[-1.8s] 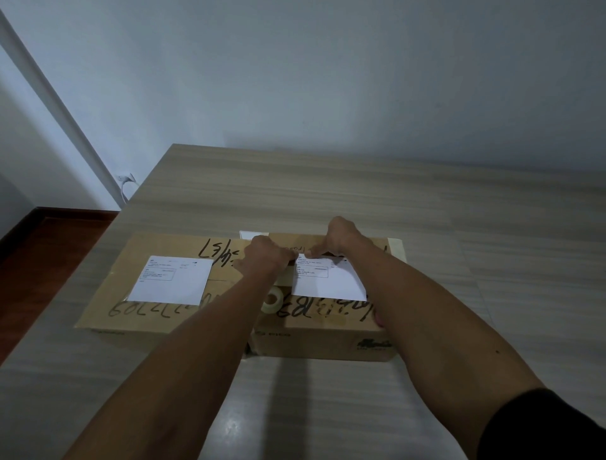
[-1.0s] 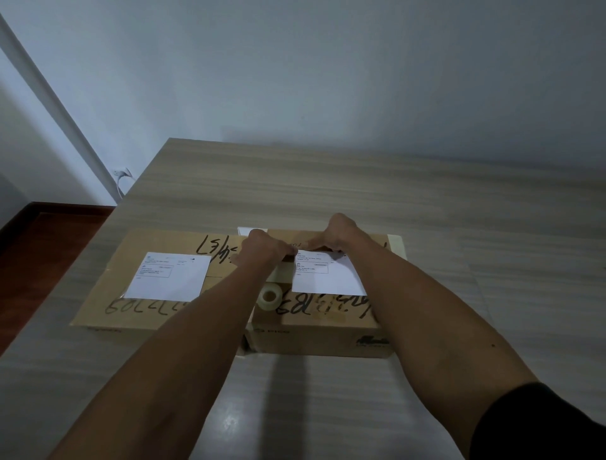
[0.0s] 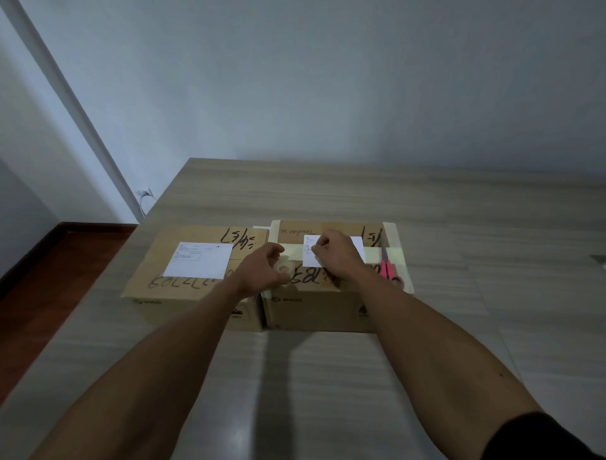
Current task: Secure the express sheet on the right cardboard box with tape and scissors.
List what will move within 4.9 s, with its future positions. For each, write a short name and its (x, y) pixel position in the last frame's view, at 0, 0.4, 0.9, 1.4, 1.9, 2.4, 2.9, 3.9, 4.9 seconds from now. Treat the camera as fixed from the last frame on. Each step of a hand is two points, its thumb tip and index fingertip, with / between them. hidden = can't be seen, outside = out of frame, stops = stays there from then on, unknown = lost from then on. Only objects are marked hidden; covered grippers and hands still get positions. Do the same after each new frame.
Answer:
roll of clear tape: (283, 268) (290, 263) (307, 257) (322, 257) (321, 252) (326, 251) (324, 257) (331, 252) (341, 249)
left hand: (290, 278)/(283, 251) (294, 275)/(284, 242) (301, 272)/(298, 236) (323, 262)/(320, 237) (339, 251)/(318, 262) (335, 252)/(331, 251) (335, 253)/(331, 232) (343, 253)/(341, 228) (352, 255)/(349, 225)
right hand: (314, 246)/(319, 249) (322, 258)/(317, 244) (319, 258)/(311, 252) (333, 246)/(330, 253) (343, 225)/(344, 233) (343, 223)/(343, 229) (341, 221)/(342, 228) (359, 219)/(361, 217) (382, 273)/(397, 266)

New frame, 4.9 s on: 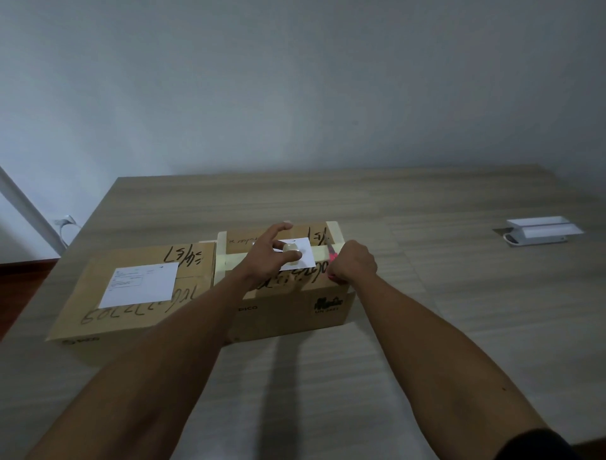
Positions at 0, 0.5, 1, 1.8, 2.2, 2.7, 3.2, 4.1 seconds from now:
roll of clear tape: (290, 251) (275, 244) (244, 241) (267, 254) (269, 256) hidden hidden hidden
pink-handled scissors: (333, 257) (329, 237) (303, 250) (312, 254) (313, 256) (334, 256) (332, 262) (330, 266)
left hand: (299, 255)/(293, 227) (284, 250)/(282, 221) (252, 248)/(251, 218) (268, 261)/(282, 233) (272, 265)/(285, 235) (249, 280)/(243, 233) (254, 287)/(239, 237) (275, 247)/(282, 200)
right hand: (330, 268)/(342, 260) (333, 255)/(346, 247) (307, 263)/(312, 266) (324, 269)/(323, 270) (324, 271)/(326, 271) (329, 267)/(346, 262) (328, 282)/(338, 274) (288, 205)/(285, 218)

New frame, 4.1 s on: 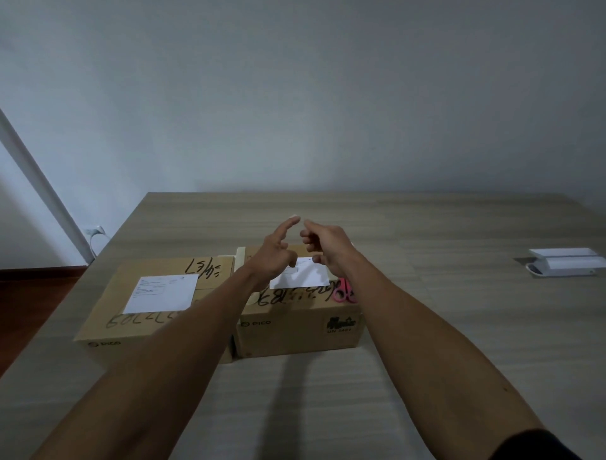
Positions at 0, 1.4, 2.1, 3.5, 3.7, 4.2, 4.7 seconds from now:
left hand: (291, 263)/(299, 219) (311, 232)/(305, 239) (309, 245)/(303, 255) (308, 252)/(304, 263) (308, 252)/(304, 262) (315, 252)/(298, 259) (310, 255)/(280, 246)
right hand: (305, 224)/(301, 236) (317, 243)/(324, 248) (324, 251)/(329, 255) (327, 255)/(335, 251) (324, 256)/(333, 251) (321, 257)/(332, 247) (318, 256)/(331, 242)

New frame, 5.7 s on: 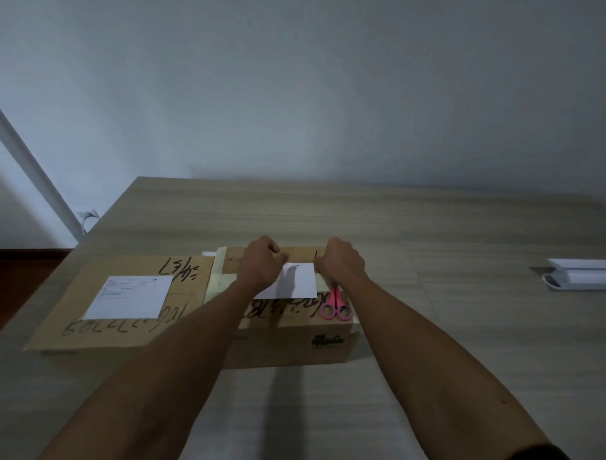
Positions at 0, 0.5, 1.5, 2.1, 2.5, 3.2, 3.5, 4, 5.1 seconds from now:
roll of clear tape: hidden hidden (240, 283) (259, 284) (246, 290) (252, 290) (255, 290) (267, 294) (280, 294)
left hand: (285, 252)/(275, 254) (242, 287)/(236, 279) (234, 293)/(237, 292) (253, 296)/(256, 294) (253, 286)/(241, 301) (255, 281)/(236, 314) (258, 292)/(241, 311) (277, 304)/(271, 266) (288, 304)/(282, 260)
right hand: (320, 260)/(329, 260) (325, 280)/(328, 280) (263, 286)/(255, 266) (272, 279)/(269, 280) (278, 268)/(281, 284) (283, 257)/(283, 272) (281, 256)/(279, 267) (279, 249)/(280, 256) (328, 277)/(328, 280)

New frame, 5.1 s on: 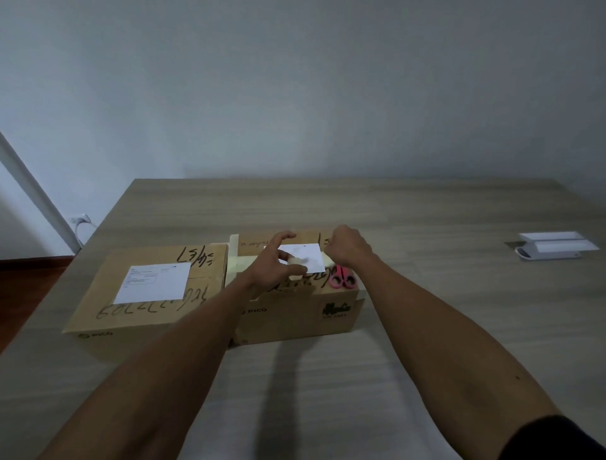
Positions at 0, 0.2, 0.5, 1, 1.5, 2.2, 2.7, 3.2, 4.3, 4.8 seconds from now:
roll of clear tape: (295, 266) (298, 264) (297, 265) (282, 253) (265, 244) (280, 256) (266, 261) hidden hidden hidden
pink-handled scissors: (341, 273) (341, 273) (338, 269) (323, 238) (315, 253) (325, 256) (339, 258) (342, 266) hidden (343, 273)
left hand: (305, 271)/(297, 235) (305, 270)/(299, 236) (307, 270)/(300, 235) (292, 258)/(286, 225) (270, 251)/(270, 218) (283, 265)/(298, 233) (273, 272)/(274, 224) (251, 290)/(254, 235) (272, 252)/(277, 207) (268, 250)/(247, 222)
right hand: (335, 249)/(337, 250) (338, 269)/(344, 261) (338, 282)/(346, 276) (318, 253)/(337, 256) (322, 273)/(326, 274) (336, 273)/(337, 273) (337, 268)/(355, 266) (336, 288)/(347, 280) (277, 224)/(277, 226) (284, 229)/(285, 229)

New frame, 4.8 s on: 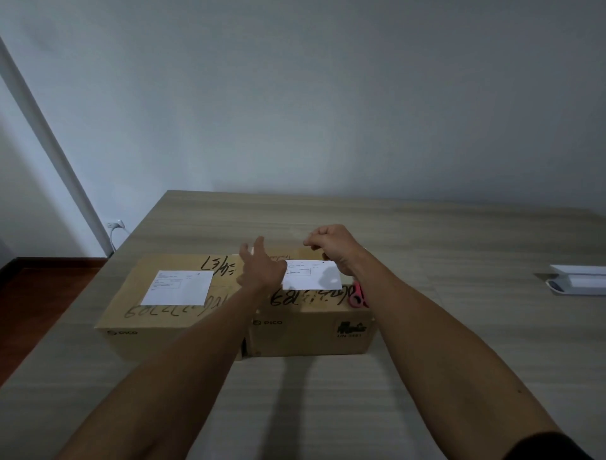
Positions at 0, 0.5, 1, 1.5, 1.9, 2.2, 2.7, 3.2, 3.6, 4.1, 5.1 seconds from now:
roll of clear tape: hidden hidden hidden hidden hidden hidden hidden hidden hidden (261, 289) (300, 264)
left hand: (288, 264)/(270, 236) (300, 237)/(297, 245) (297, 262)/(297, 264) (279, 278)/(278, 279) (280, 287)/(275, 287) (280, 284)/(274, 285) (279, 285)/(274, 286) (277, 289)/(260, 274) (275, 291)/(256, 270) (286, 297)/(253, 267) (306, 270)/(296, 250)
right hand: (304, 244)/(306, 245) (314, 253)/(316, 254) (310, 268)/(321, 272) (300, 282)/(305, 283) (303, 289)/(302, 285) (302, 288)/(301, 284) (304, 289)/(302, 285) (295, 293)/(305, 274) (288, 293)/(304, 275) (298, 280)/(314, 274) (314, 260)/(311, 258)

